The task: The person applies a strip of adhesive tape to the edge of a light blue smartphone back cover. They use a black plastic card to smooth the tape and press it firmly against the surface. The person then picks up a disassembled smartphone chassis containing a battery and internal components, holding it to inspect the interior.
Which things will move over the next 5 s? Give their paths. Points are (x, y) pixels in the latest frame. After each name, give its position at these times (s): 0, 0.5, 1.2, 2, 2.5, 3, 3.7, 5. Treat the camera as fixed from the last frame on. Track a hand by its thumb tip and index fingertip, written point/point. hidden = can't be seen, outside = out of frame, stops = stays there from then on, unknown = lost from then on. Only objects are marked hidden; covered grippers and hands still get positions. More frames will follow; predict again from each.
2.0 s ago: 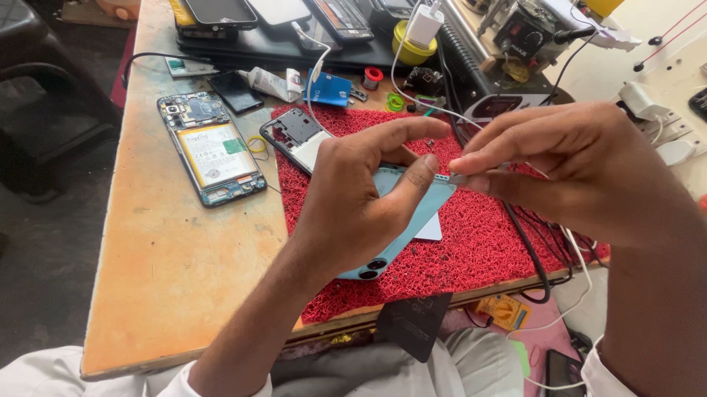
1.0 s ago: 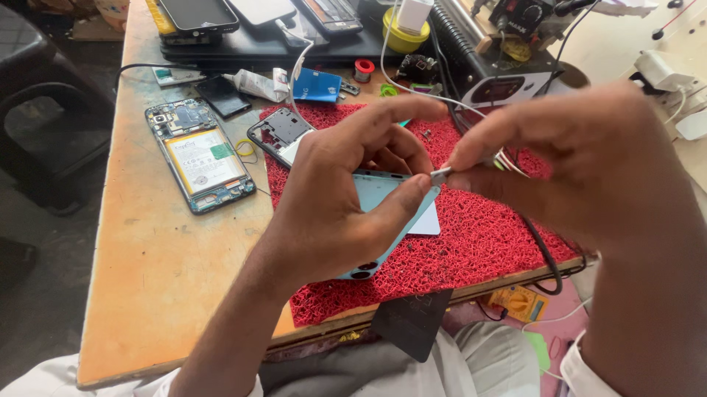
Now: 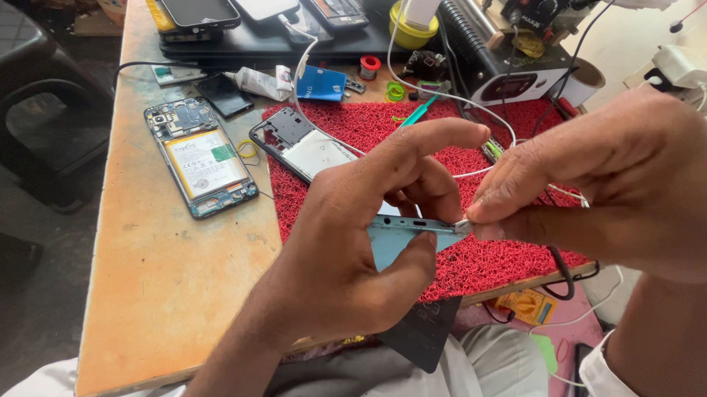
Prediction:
light blue smartphone: (395, 243) (391, 249) (410, 238) (391, 216) (384, 212) (391, 238) (434, 223) (407, 218)
small metal razor blade: (464, 225) (463, 235) (477, 252) (450, 151) (444, 143) (487, 153) (492, 165) (466, 153)
black printed plastic sheet with white back: (390, 208) (390, 208) (390, 208) (390, 208) (390, 208) (390, 208) (439, 224) (596, 71)
left hand: (411, 252)/(471, 134) (409, 251)/(466, 142) (407, 266)/(467, 164) (421, 147)/(458, 83) (400, 154)/(445, 85) (469, 173)/(475, 102) (465, 175)/(496, 118) (436, 172)/(446, 74)
right hand: (502, 233)/(496, 215) (497, 240)/(489, 228) (512, 277)/(494, 248) (470, 157)/(466, 144) (467, 146)/(458, 131) (478, 171)/(479, 141) (426, 240)/(423, 225) (551, 150)/(561, 108)

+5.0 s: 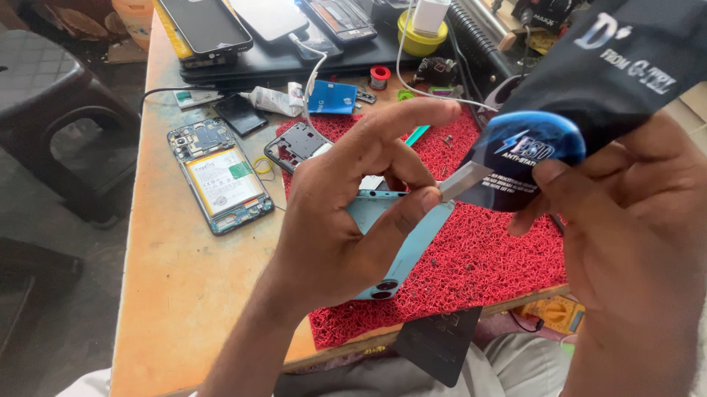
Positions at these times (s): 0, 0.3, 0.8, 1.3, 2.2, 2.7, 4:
small metal razor blade: (462, 181) (458, 182) (455, 183) (463, 192) (467, 194) (463, 190) (456, 188)
black printed plastic sheet with white back: (585, 99) (564, 89) (570, 98) (585, 111) (610, 201) (618, 200) (621, 228)
left hand: (434, 200)/(437, 106) (428, 201)/(426, 104) (431, 195)/(424, 90) (432, 204)/(432, 115) (442, 202)/(441, 122) (440, 202)/(439, 130) (436, 200)/(432, 120)
right hand: (559, 167)/(567, 123) (496, 197)/(532, 109) (472, 214)/(495, 133) (482, 217)/(495, 182) (478, 222)/(483, 218) (491, 221)/(514, 193) (472, 227)/(481, 231)

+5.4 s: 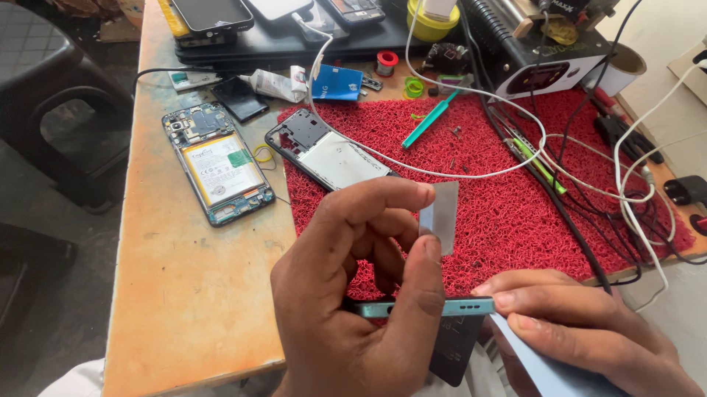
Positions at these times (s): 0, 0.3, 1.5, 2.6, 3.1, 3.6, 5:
light blue smartphone: (453, 307) (458, 303) (446, 255) (438, 255) (453, 275) (456, 278) (441, 263)
small metal razor blade: (440, 217) (447, 214) (436, 163) (437, 163) (447, 189) (447, 192) (438, 172)
black printed plastic sheet with white back: (558, 369) (564, 369) (688, 331) (637, 341) (700, 383) outside (607, 261)
left hand: (429, 242)/(409, 191) (437, 241)/(422, 189) (428, 183)/(414, 113) (426, 184)/(410, 108) (440, 213)/(441, 151) (440, 215)/(441, 154) (428, 190)/(420, 125)
right hand: (528, 379)/(511, 322) (507, 359)/(521, 310) (496, 253)/(510, 250) (480, 243)/(500, 245) (506, 274)/(518, 258) (496, 282)/(511, 252) (484, 246)/(500, 225)

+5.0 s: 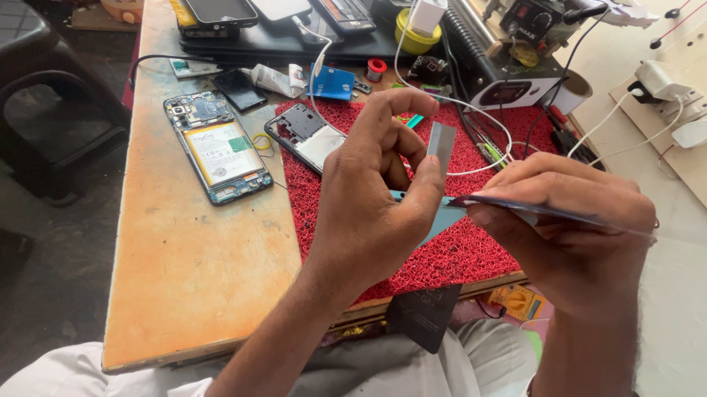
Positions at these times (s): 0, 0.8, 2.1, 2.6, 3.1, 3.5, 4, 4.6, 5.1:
light blue smartphone: (440, 222) (426, 223) (441, 242) (442, 242) (428, 239) (430, 228) (422, 233) (409, 235) (382, 270)
small metal razor blade: (440, 148) (440, 156) (445, 180) (448, 179) (442, 170) (437, 150) (455, 152) (448, 164) hidden
black printed plastic sheet with white back: (563, 214) (593, 218) (581, 318) (604, 312) (588, 205) (566, 142) (548, 190) (518, 222) (484, 274)
left hand: (431, 162)/(428, 109) (422, 165)/(416, 100) (429, 195)/(414, 126) (428, 193)/(415, 120) (423, 180)/(409, 114) (425, 173)/(408, 109) (439, 179)/(415, 114) (432, 170)/(422, 124) (370, 105)/(433, 132)
right hand: (473, 208)/(486, 191) (471, 210)/(478, 186) (479, 277)/(489, 228) (511, 280)/(487, 226) (468, 236)/(474, 207) (488, 218)/(509, 184) (462, 213)/(484, 192) (433, 208)/(451, 194) (429, 216)/(429, 197)

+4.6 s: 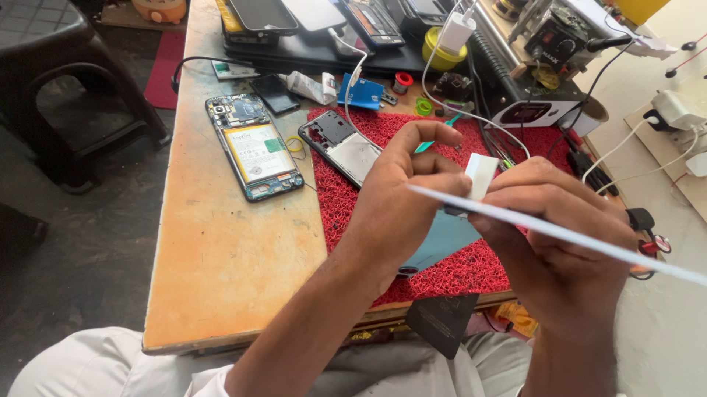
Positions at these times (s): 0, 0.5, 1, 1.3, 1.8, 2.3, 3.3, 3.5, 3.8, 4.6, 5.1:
light blue smartphone: (440, 238) (412, 269) (426, 239) (422, 231) (437, 239) (443, 238) (450, 236) (449, 236) (445, 232) (452, 239) (449, 237)
black printed plastic sheet with white back: (547, 229) (515, 272) (487, 208) (489, 151) (515, 165) (516, 200) (495, 180) (486, 195) (474, 183) (444, 201) (405, 204)
left hand: (466, 181)/(456, 140) (414, 120)/(466, 148) (393, 104)/(471, 145) (378, 100)/(437, 121) (425, 177)/(463, 199) (428, 192)/(449, 204) (438, 214)/(442, 203) (440, 199)/(458, 219) (458, 240)/(445, 205) (455, 230)/(445, 204) (445, 208)/(453, 203)
right hand: (470, 214)/(487, 202) (468, 220)/(467, 204) (441, 208)/(453, 207) (445, 200)/(454, 168) (463, 205)/(480, 162) (454, 211)/(468, 198) (451, 201)/(461, 181) (451, 199)/(460, 181) (450, 198)/(458, 182) (467, 216)/(448, 186) (452, 205)/(444, 179)

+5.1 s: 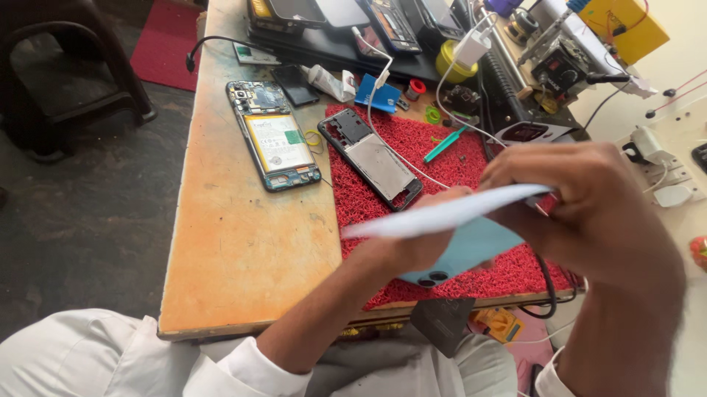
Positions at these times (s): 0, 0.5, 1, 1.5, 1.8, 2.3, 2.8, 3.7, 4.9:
light blue smartphone: (464, 247) (492, 257) (484, 284) (457, 250) (532, 282) (577, 298) (567, 284) (535, 248) (538, 247)
black printed plastic sheet with white back: (447, 213) (458, 134) (450, 188) (456, 172) (490, 196) (500, 177) (488, 164) (579, 131) (643, 131)
left hand: (465, 220)/(471, 215) (508, 207)/(498, 176) (472, 243)/(474, 215) (457, 201)/(435, 218) (527, 258)/(467, 215) (599, 317)/(601, 230) (602, 313)/(615, 199) (567, 258)/(556, 215) (566, 252)/(559, 219)
right hand: (494, 219)/(490, 194) (514, 207)/(517, 181) (495, 244)/(497, 227) (523, 218)/(530, 198) (568, 236)/(558, 220) (587, 226)/(572, 210) (572, 208)/(563, 215) (577, 201)/(561, 194) (607, 215)/(581, 196)

